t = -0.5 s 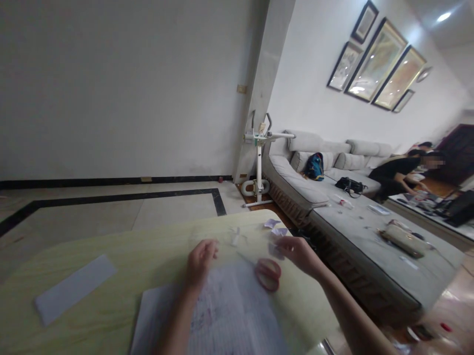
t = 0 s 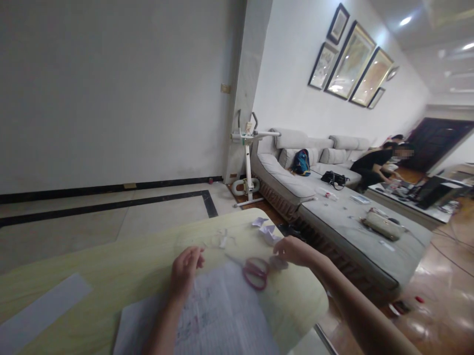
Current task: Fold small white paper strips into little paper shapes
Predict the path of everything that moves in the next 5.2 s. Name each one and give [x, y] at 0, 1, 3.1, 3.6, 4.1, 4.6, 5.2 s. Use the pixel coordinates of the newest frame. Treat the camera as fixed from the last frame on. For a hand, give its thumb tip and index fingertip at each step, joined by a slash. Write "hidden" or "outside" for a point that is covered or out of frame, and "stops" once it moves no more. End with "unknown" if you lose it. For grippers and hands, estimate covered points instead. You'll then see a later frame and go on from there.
small white paper sheet: [43, 313] [43, 313] [43, 313] [24, 322] [33, 318] [101, 252] [195, 261]
folded white paper boat: [278, 262] [278, 259] [271, 246] stops
left hand: [200, 249]/[204, 252] [200, 248]/[203, 253] [167, 244]/[172, 245] [168, 246]/[169, 245] [166, 246]/[169, 245] [145, 245]/[164, 247] [184, 244]/[186, 243]
right hand: [284, 256]/[276, 256] [276, 259]/[278, 259] [58, 312]/[62, 280] [18, 337]/[40, 303] [34, 316]/[39, 302] [99, 240]/[102, 238] [191, 240]/[190, 240]

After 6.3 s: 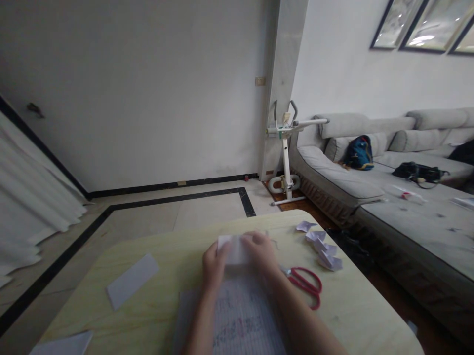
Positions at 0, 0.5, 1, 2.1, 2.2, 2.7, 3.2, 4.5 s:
right hand: [244, 238]/[241, 238] [246, 236]/[242, 239] [240, 246]/[234, 234] [236, 243]/[235, 245] [238, 241]/[236, 243] [238, 241]/[238, 247] stops

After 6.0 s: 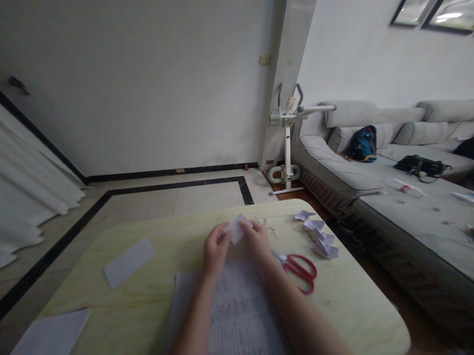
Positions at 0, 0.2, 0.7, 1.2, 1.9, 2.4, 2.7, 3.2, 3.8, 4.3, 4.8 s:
small white paper sheet: [237, 229] [237, 229] [237, 228] [235, 231] [232, 230] [233, 231] [230, 231] [229, 229] [227, 229] [224, 229] [222, 227]
left hand: [233, 232]/[229, 225] [232, 232]/[228, 225] [233, 233]/[229, 226] [231, 232]/[232, 236] [227, 232]/[227, 238] [230, 234]/[229, 239] [228, 232]/[227, 239] [226, 231]/[227, 237] [225, 230]/[224, 239] [225, 230]/[223, 241] [223, 229]/[222, 237]
right hand: [243, 223]/[240, 228] [243, 223]/[239, 228] [243, 224]/[240, 229] [240, 225]/[239, 233] [244, 224]/[243, 237] [242, 224]/[241, 236] [240, 226]/[238, 237] [238, 229]/[238, 239] [235, 233]/[237, 242] stops

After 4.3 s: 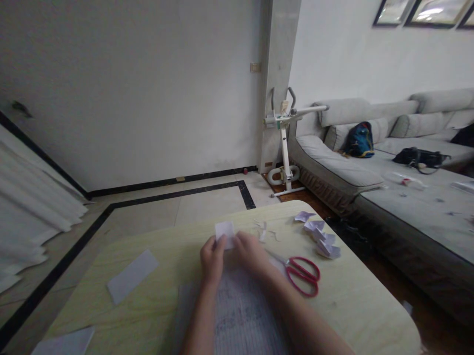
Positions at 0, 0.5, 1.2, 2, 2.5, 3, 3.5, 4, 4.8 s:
small white paper sheet: [224, 235] [222, 233] [230, 235] [231, 238] [232, 238] [221, 236] [188, 247] [202, 243] [233, 233]
left hand: [225, 236]/[224, 247] [223, 235]/[223, 243] [233, 240]/[234, 235] [230, 239]/[233, 238] [231, 239]/[234, 241] [218, 237]/[217, 247] [189, 243]/[189, 259] [200, 241]/[198, 253] [234, 238]/[235, 236]
right hand: [234, 238]/[237, 249] [233, 239]/[235, 249] [239, 235]/[241, 245] [242, 234]/[243, 239] [244, 232]/[245, 241] [247, 231]/[246, 240] [267, 220]/[268, 234] [278, 218]/[278, 235] [238, 231]/[234, 236]

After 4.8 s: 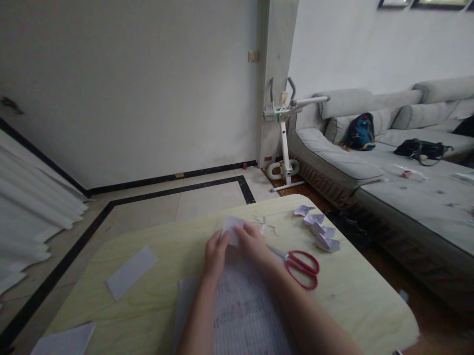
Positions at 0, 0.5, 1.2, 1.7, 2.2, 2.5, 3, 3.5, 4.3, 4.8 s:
small white paper sheet: [232, 230] [229, 230] [227, 232] [229, 236] [231, 233] [230, 229] [231, 231] [231, 236] [235, 247] [226, 243]
left hand: [232, 235]/[234, 232] [229, 234]/[230, 233] [226, 235]/[225, 228] [218, 229]/[226, 236] [228, 234]/[229, 228] [230, 233]/[230, 225] [230, 231]/[232, 227] [230, 233]/[233, 229] [233, 236]/[235, 233] [224, 231]/[225, 230]

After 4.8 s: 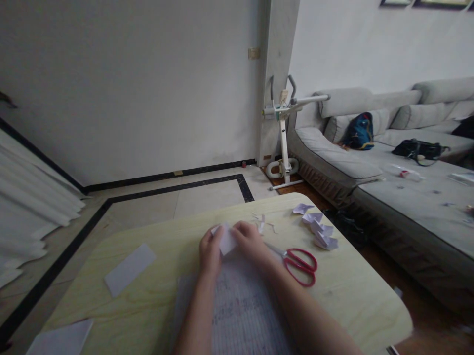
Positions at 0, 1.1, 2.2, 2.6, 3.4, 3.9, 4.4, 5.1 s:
small white paper sheet: [225, 240] [225, 234] [213, 232] [217, 230] [222, 220] [223, 220] [227, 221] [229, 221]

